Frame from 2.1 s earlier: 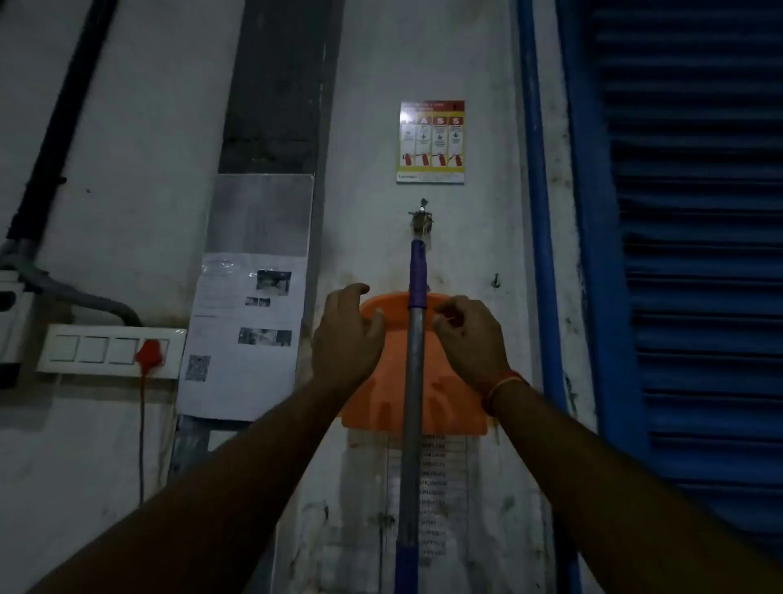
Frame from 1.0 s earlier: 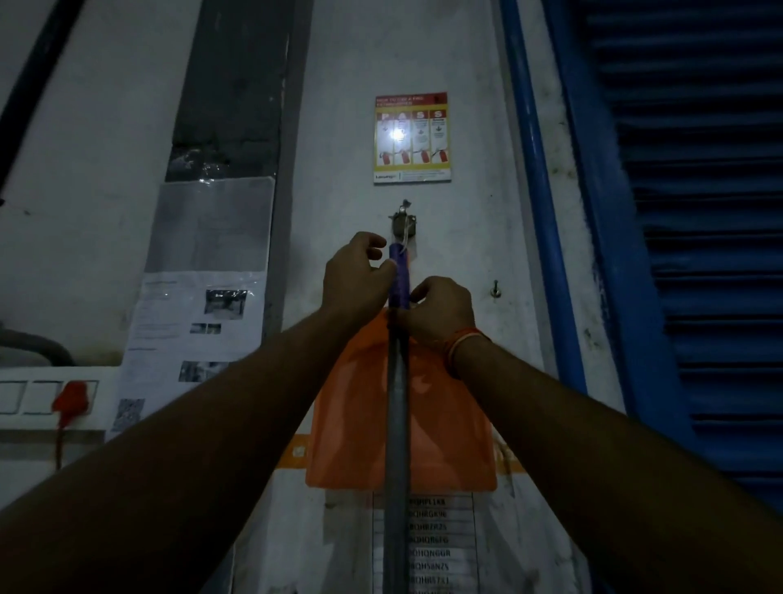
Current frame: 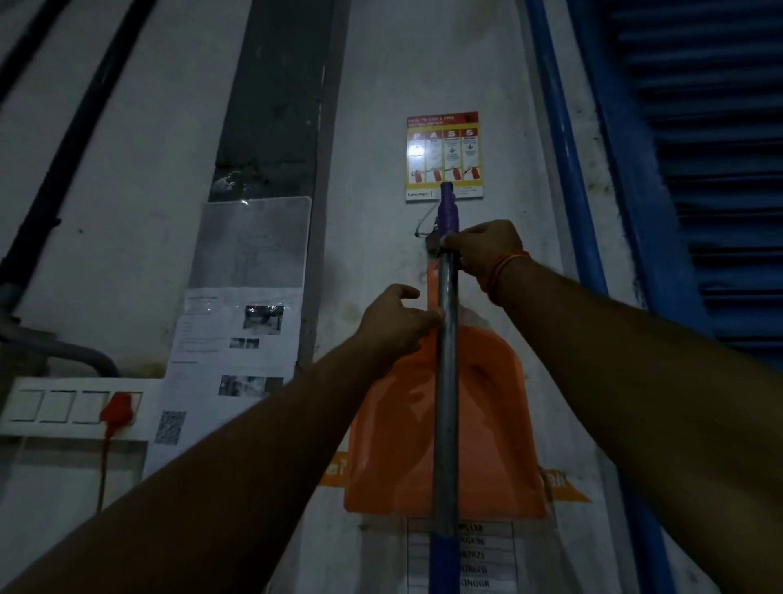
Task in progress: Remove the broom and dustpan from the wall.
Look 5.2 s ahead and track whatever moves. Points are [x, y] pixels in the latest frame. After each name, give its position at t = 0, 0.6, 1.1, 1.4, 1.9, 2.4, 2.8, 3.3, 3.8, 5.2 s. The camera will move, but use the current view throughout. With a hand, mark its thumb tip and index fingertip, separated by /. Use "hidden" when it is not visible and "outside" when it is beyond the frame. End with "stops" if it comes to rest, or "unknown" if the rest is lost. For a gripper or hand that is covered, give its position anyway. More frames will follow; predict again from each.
grass broom with purple and metal handle: [445, 508] [457, 532] outside outside outside outside outside outside outside hidden
left hand: [442, 313]/[420, 295] [457, 317]/[444, 300] [466, 365]/[460, 349] [467, 470]/[467, 426] outside outside unknown
right hand: [434, 246]/[449, 247] [443, 228]/[454, 231] [491, 479]/[494, 468] outside outside unknown

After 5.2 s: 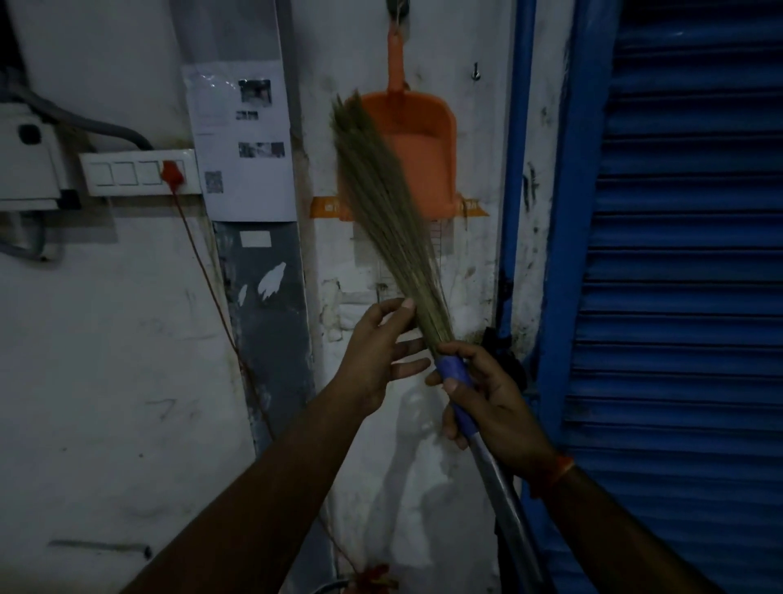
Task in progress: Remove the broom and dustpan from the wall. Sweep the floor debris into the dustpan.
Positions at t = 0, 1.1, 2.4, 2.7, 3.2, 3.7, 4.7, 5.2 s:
grass broom with purple and metal handle: [482, 456] [525, 254] [498, 182] [495, 198] [479, 241] [438, 295] [424, 354] [420, 360]
orange plastic dustpan: [404, 153] [404, 153] [384, 129] [397, 145] [362, 186] [324, 238] [283, 283] [285, 291]
left hand: [412, 303]/[415, 304] [396, 103]/[388, 89] [395, 17]/outside [392, 25]/outside [296, 94]/[296, 60] [217, 226]/[185, 202] [122, 285]/[78, 261] [168, 325]/[115, 276]
right hand: [449, 377]/[440, 349] [518, 180]/[516, 158] [492, 124]/[489, 100] [491, 141]/[486, 120] [449, 190]/[458, 164] [406, 232]/[412, 214] [369, 302]/[366, 273] [368, 305]/[368, 288]

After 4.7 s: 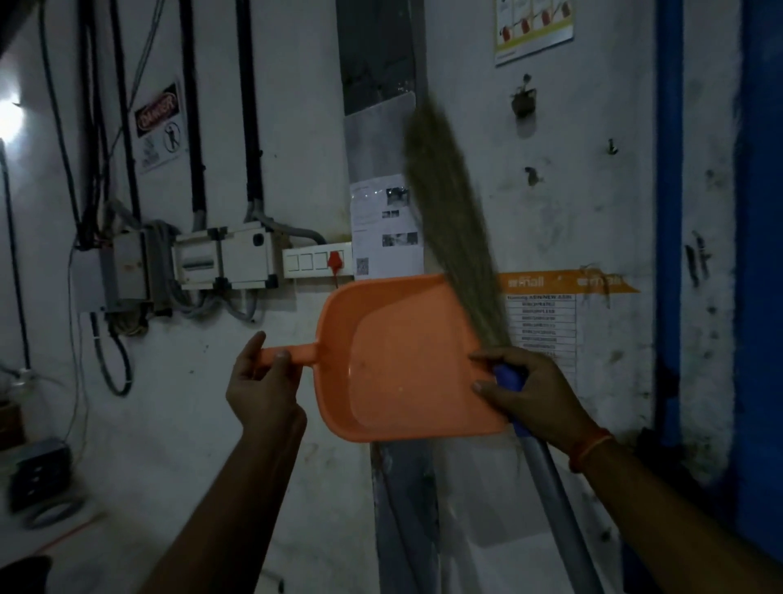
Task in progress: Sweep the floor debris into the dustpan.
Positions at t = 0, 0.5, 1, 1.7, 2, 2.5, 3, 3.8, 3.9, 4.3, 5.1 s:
grass broom with purple and metal handle: [536, 456] [532, 462] [553, 466] [555, 463] [559, 466] [550, 468] [529, 491] outside outside outside outside
orange plastic dustpan: [404, 358] [407, 366] [421, 388] [412, 402] [413, 409] [401, 414] [313, 432] outside outside outside outside
left hand: [285, 356]/[263, 336] [310, 389]/[282, 348] [306, 420]/[300, 397] [353, 442]/[364, 408] [356, 454]/[360, 414] [341, 470]/[345, 432] [289, 516]/[273, 480] outside outside outside outside
right hand: [476, 388]/[474, 358] [476, 390]/[476, 374] [487, 404]/[484, 385] [484, 406]/[477, 382] [484, 410]/[478, 388] [472, 414]/[465, 388] [452, 429]/[447, 408] [374, 571]/[365, 550] outside/[359, 573] outside outside

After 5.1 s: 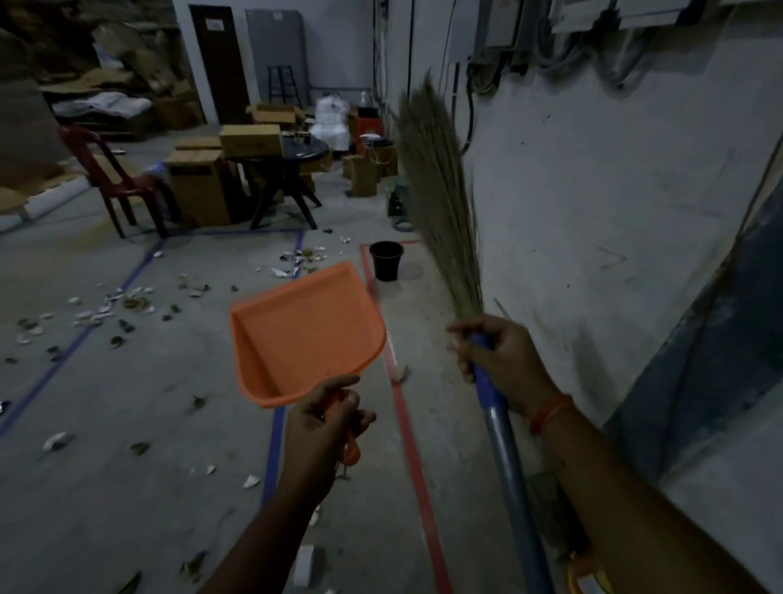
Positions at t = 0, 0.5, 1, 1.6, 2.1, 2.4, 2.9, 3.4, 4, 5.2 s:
grass broom with purple and metal handle: [500, 429] [436, 335] [364, 374] [350, 374] [351, 373] [348, 361] [345, 406] [345, 450] [317, 507] outside
orange plastic dustpan: [310, 334] [248, 330] [197, 333] [166, 359] [163, 376] [183, 382] [191, 407] [177, 446] [80, 556] [62, 502]
left hand: [352, 398]/[358, 382] [304, 395]/[308, 381] [250, 395]/[255, 381] [222, 422]/[226, 406] [222, 443]/[225, 427] [242, 443]/[244, 428] [250, 466]/[251, 450] [245, 507]/[243, 488] outside outside
right hand: [452, 340]/[447, 329] [412, 281]/[406, 263] [343, 336]/[338, 313] [324, 351]/[318, 332] [361, 423]/[343, 398] [350, 400]/[344, 380] [369, 462]/[357, 448] [371, 520]/[356, 506] outside/[331, 590] outside

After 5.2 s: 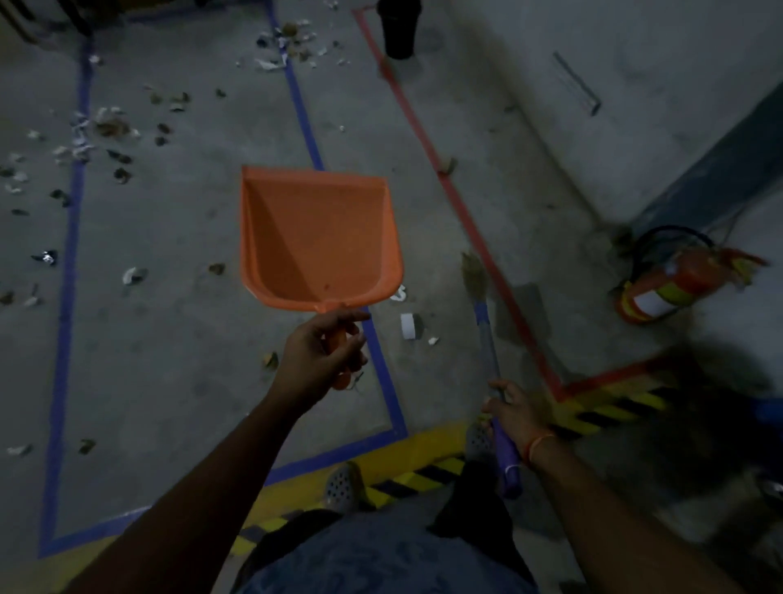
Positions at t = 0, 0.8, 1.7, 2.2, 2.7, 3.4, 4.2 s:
grass broom with purple and metal handle: [486, 336] [371, 387] [396, 395] [310, 359] [401, 328] [400, 231] [481, 118]
orange plastic dustpan: [321, 241] [214, 301] [148, 308] [147, 296] [165, 234] [271, 116] [355, 5]
left hand: [358, 335]/[363, 317] [253, 394]/[260, 374] [202, 391]/[207, 370] [204, 377]/[207, 357] [226, 314]/[228, 293] [327, 191]/[327, 172] [391, 68]/[393, 54]
right hand: [489, 408]/[487, 392] [366, 450]/[366, 435] [388, 472]/[384, 455] [341, 435]/[327, 426] [412, 387]/[403, 380] [438, 294]/[425, 287] [494, 155]/[486, 154]

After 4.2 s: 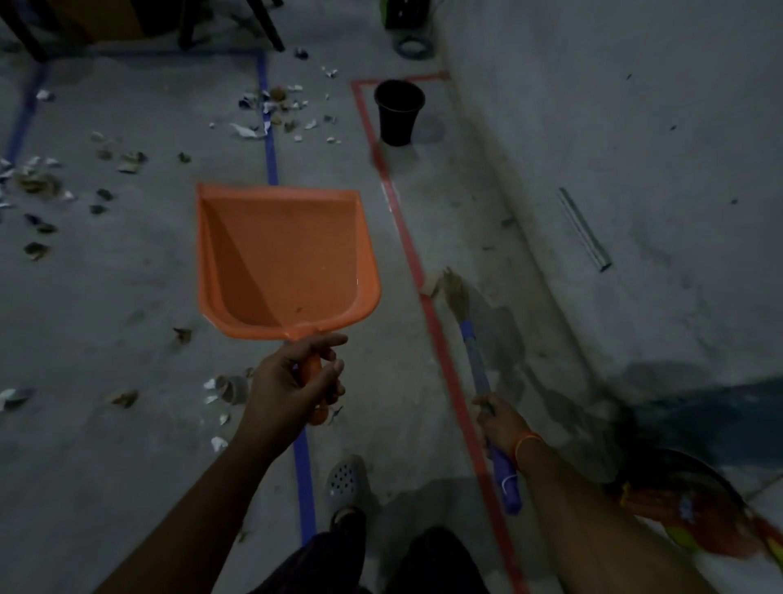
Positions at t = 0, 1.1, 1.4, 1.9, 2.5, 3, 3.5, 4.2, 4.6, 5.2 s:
grass broom with purple and metal handle: [472, 350] [451, 269] [418, 282] [324, 304] [320, 301] [281, 253] [338, 190] [326, 116] [340, 105] [333, 65]
orange plastic dustpan: [288, 263] [273, 185] [244, 190] [186, 212] [89, 226] [115, 190] [197, 78] [209, 22] outside outside
brown cardboard ring: [431, 285] [397, 234] [366, 232] [318, 241] [255, 254] hidden hidden hidden hidden hidden
left hand: [335, 364]/[341, 342] [341, 255]/[339, 237] [314, 261]/[311, 244] [264, 281]/[259, 261] [181, 290]/[174, 271] [194, 254]/[189, 233] [253, 139]/[249, 123] [253, 78]/[251, 65] [247, 36]/[248, 23] outside
right hand: [485, 414]/[475, 408] [497, 321]/[484, 317] [467, 317]/[457, 319] [389, 342]/[378, 342] [374, 335]/[362, 337] [353, 293]/[337, 291] [367, 221]/[358, 222] [357, 162]/[346, 156] [351, 134]/[342, 131] [356, 100]/[350, 99]

